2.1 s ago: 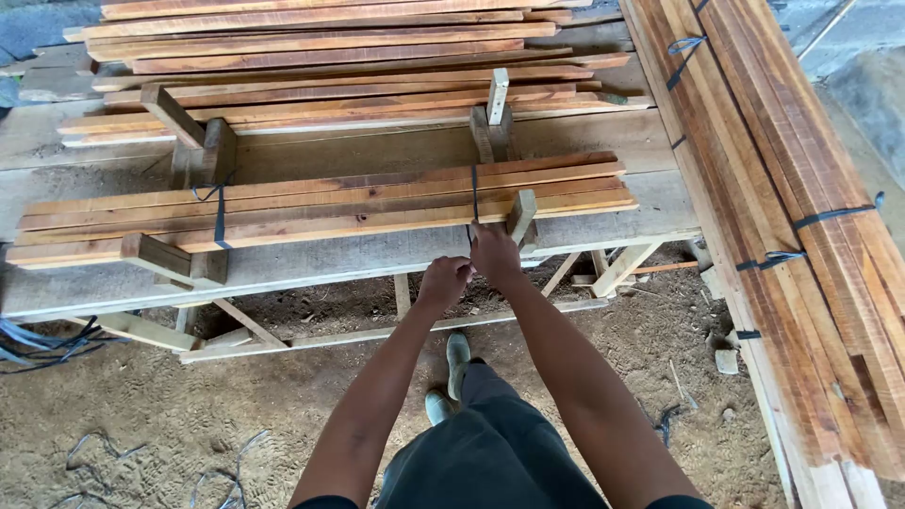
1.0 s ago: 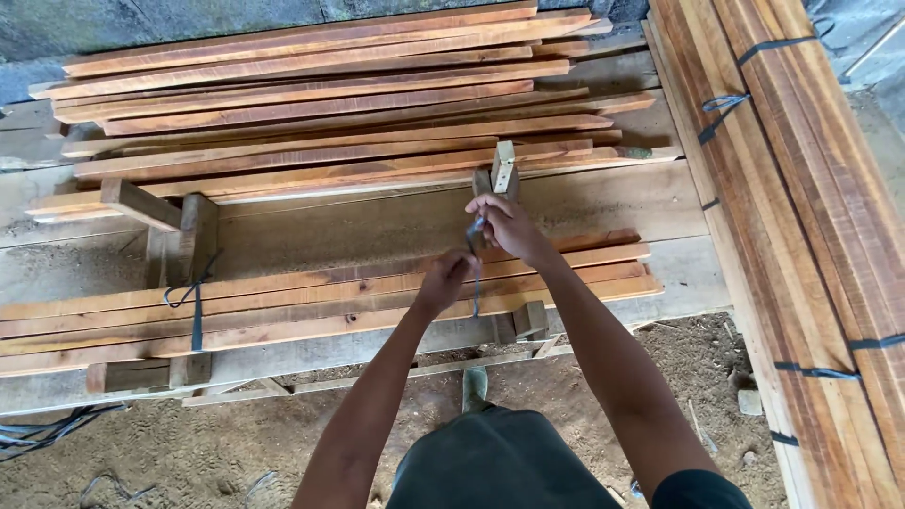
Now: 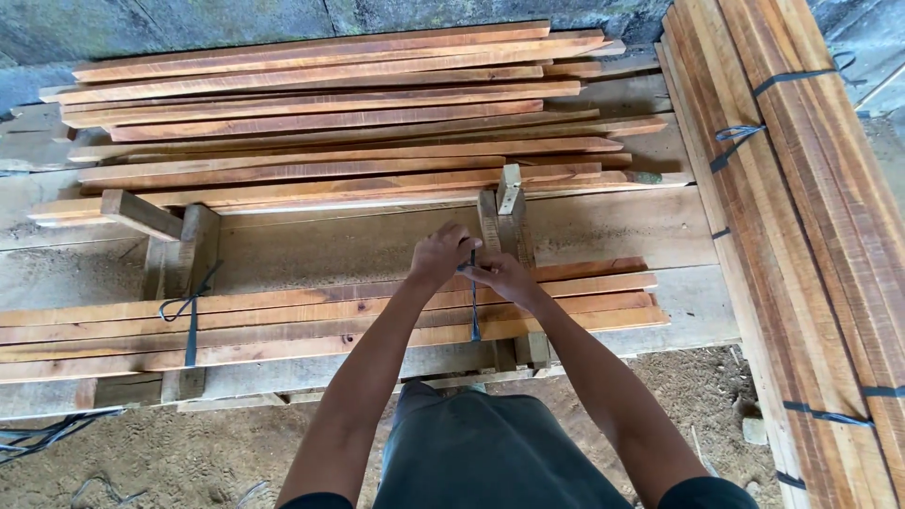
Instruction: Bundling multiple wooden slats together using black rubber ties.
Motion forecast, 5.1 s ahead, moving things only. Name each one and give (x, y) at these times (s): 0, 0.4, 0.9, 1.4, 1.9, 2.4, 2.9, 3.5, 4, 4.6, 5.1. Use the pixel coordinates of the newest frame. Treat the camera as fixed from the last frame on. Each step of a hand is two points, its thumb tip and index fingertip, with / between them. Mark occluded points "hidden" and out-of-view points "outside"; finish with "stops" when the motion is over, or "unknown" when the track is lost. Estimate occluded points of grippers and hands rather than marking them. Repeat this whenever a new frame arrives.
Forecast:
black rubber tie: (474, 280) (479, 278) (477, 283) (475, 294) (471, 297) (471, 301) (472, 303) (472, 287) (476, 282) stops
left hand: (477, 239)/(462, 244) (459, 257)/(449, 258) (479, 280)/(475, 292) (469, 284)/(466, 299) (461, 284)/(466, 300) (457, 280)/(470, 284) (462, 272)/(470, 284) (466, 263)/(469, 269) (466, 270)/(465, 280) (468, 267)/(465, 272) (465, 275)/(461, 285)
right hand: (468, 265)/(463, 272) (478, 246)/(488, 274) (484, 249)/(491, 269) (471, 270)/(493, 290) (468, 270)/(488, 292) (470, 270)/(486, 287) (478, 273)/(474, 274) (478, 272)/(480, 266) (477, 236)/(483, 249) (476, 258)/(478, 256) (475, 243)/(476, 253)

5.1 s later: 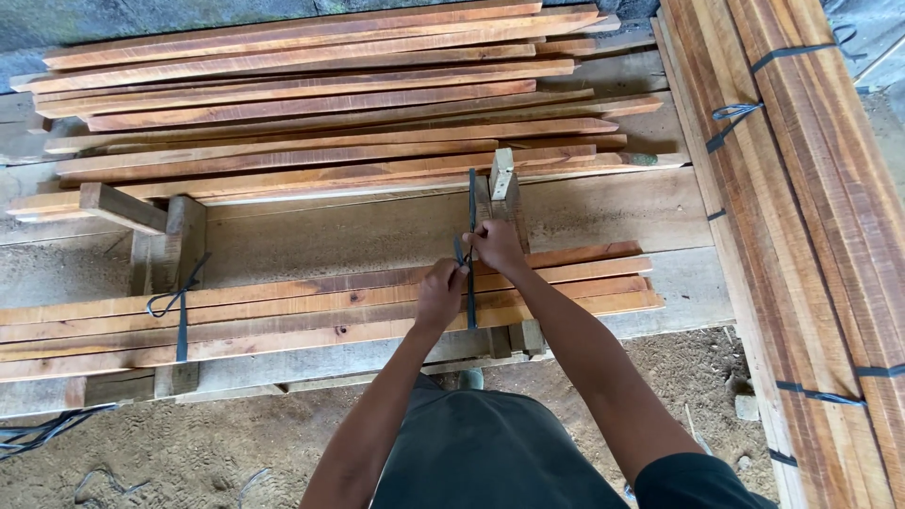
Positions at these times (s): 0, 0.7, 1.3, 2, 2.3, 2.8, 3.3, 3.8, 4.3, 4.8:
black rubber tie: (471, 269) (473, 269) (470, 281) (471, 285) (466, 284) (467, 294) (467, 287) (468, 293) (465, 297) (465, 288)
left hand: (462, 266)/(459, 276) (461, 243)/(476, 253) (460, 279)/(469, 289) (460, 263)/(471, 280) (451, 270)/(462, 282) (456, 286)/(466, 295) (446, 263)/(463, 283) (453, 281)/(462, 294) (450, 284)/(463, 293) (450, 263)/(447, 285)
right hand: (472, 233)/(474, 243) (476, 217)/(474, 230) (460, 212)/(465, 227) (447, 226)/(456, 240) (450, 218)/(459, 233) (442, 226)/(453, 242) (447, 224)/(456, 238) (450, 223)/(457, 240) (438, 235)/(448, 248) (450, 223)/(456, 239)

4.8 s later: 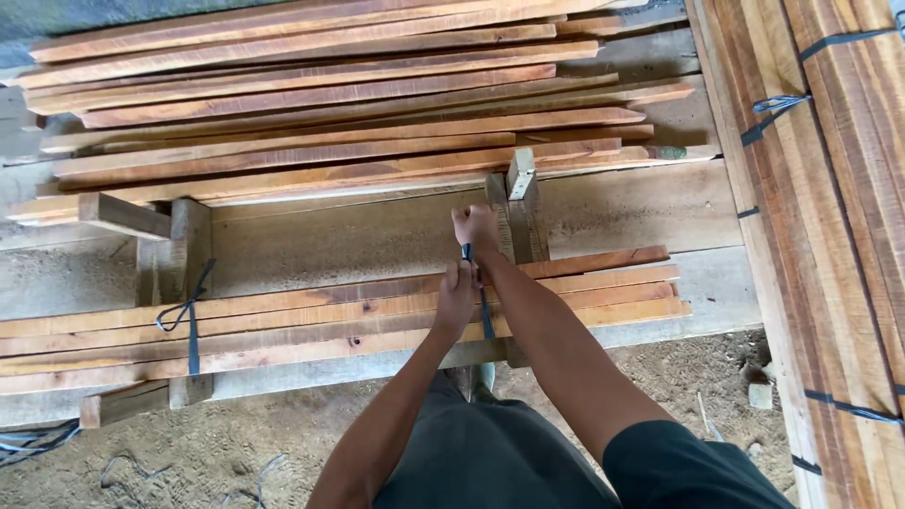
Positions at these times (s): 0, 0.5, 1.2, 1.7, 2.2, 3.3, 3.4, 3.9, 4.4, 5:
left hand: (462, 256)/(460, 279) (459, 270)/(469, 282) (463, 253)/(457, 278) (460, 274)/(471, 287) (464, 275)/(472, 289) (448, 220)/(446, 231) (442, 221)/(445, 238) (480, 254)/(470, 265) (474, 253)/(469, 260) (477, 257)/(479, 250)
right hand: (459, 211)/(465, 228) (447, 211)/(457, 228) (452, 212)/(460, 224) (447, 210)/(458, 229) (449, 222)/(460, 240) (484, 269)/(500, 282) (480, 268)/(497, 281) (484, 269)/(504, 279) (503, 258)/(506, 278) (514, 267)/(509, 280)

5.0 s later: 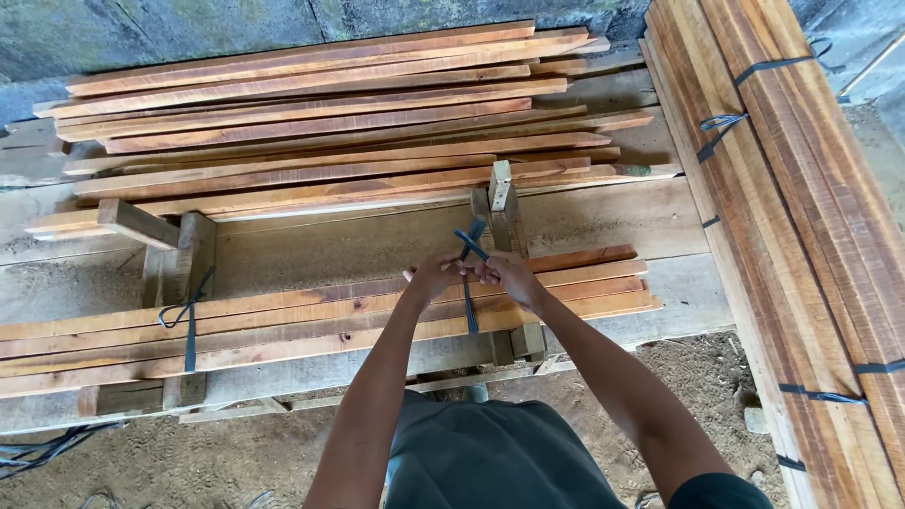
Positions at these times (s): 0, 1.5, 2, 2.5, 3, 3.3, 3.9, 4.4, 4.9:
black rubber tie: (467, 276) (461, 278) (463, 282) (463, 281) (465, 282) (467, 286) (467, 286) (468, 285) (466, 296)
left hand: (459, 264)/(462, 259) (461, 265)/(455, 264) (458, 273)/(446, 275) (455, 272)/(442, 274) (464, 275)/(460, 267) (464, 273)/(459, 270) (462, 275)/(455, 284) (459, 268)/(454, 264) (454, 282)/(446, 284)
right hand: (488, 261)/(483, 272) (462, 270)/(457, 260) (465, 270)/(460, 264) (458, 262)/(473, 273) (461, 263)/(466, 272) (462, 258)/(463, 269) (467, 254)/(468, 252) (467, 243)/(477, 249) (453, 242)/(462, 250)

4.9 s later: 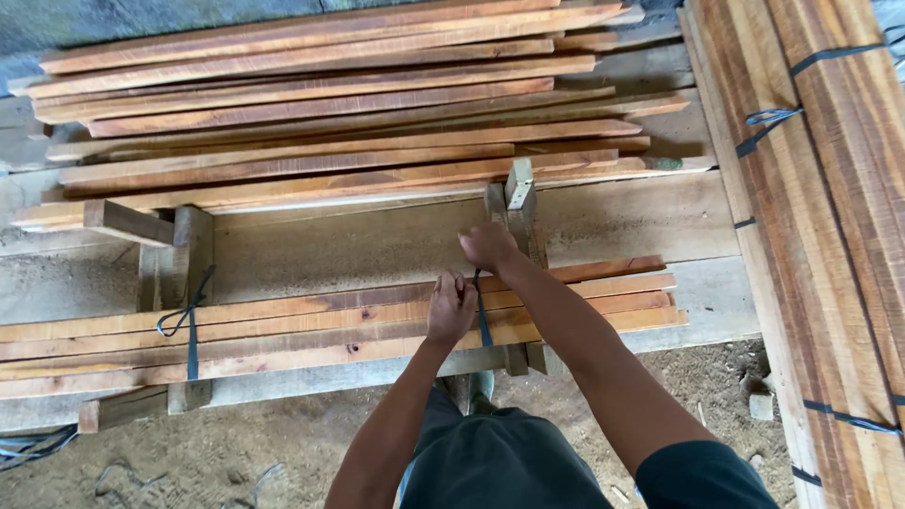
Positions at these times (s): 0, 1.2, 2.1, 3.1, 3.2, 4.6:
bundle of wooden slats: (331, 325) (313, 337) (300, 351) (276, 303) (277, 296) (294, 286)
black rubber tie: (479, 296) (507, 249) (507, 249) (484, 253) (492, 266) (513, 236)
left hand: (470, 287)/(460, 289) (327, 307)/(303, 290) (252, 362)/(250, 321) (202, 321)/(205, 282) (195, 303)/(188, 268) (242, 290)/(214, 259)
right hand: (468, 241)/(477, 248) (451, 290)/(463, 264) (482, 346)/(460, 305) (476, 285)/(474, 243) (476, 273)/(480, 233) (412, 283)/(412, 248)

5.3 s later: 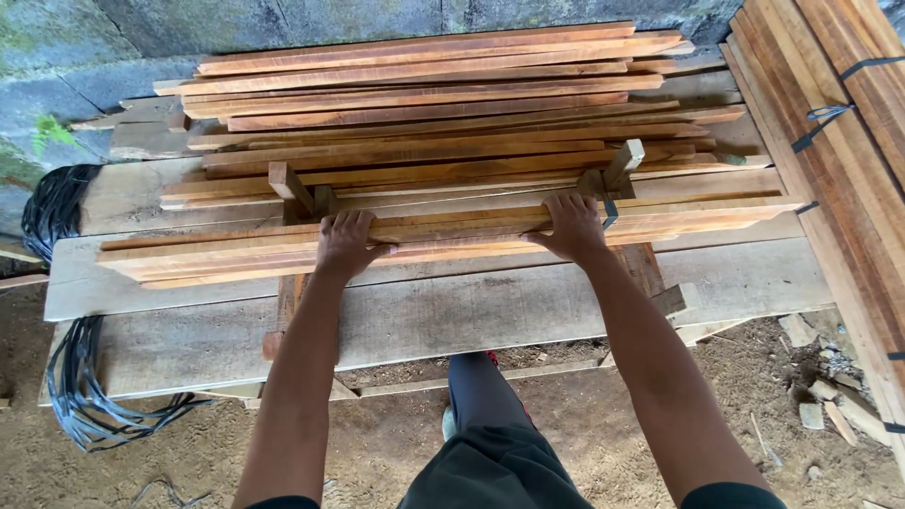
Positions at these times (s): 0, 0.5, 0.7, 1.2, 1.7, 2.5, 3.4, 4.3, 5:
bundle of wooden slats: (452, 235) (450, 236) (452, 237) (457, 234) (458, 241) (481, 243) (480, 242) (483, 240) (464, 247)
black rubber tie: (609, 213) (611, 214) (611, 214) (609, 215) (613, 223) (608, 232) stops
left hand: (391, 251)/(371, 221) (388, 251)/(367, 222) (389, 252)/(368, 223) (390, 256)/(368, 224) (505, 259)/(493, 222) (540, 253)/(531, 221) (608, 255)/(592, 220) (609, 245)/(601, 215) (567, 252)/(576, 219)
right hand: (526, 241)/(547, 206) (525, 242)/(549, 205) (522, 242)/(549, 206) (523, 241)/(548, 205) (535, 252)/(558, 216) (700, 239)/(688, 209) (700, 235)/(694, 212) (702, 234)/(701, 214) (635, 247)/(634, 214)

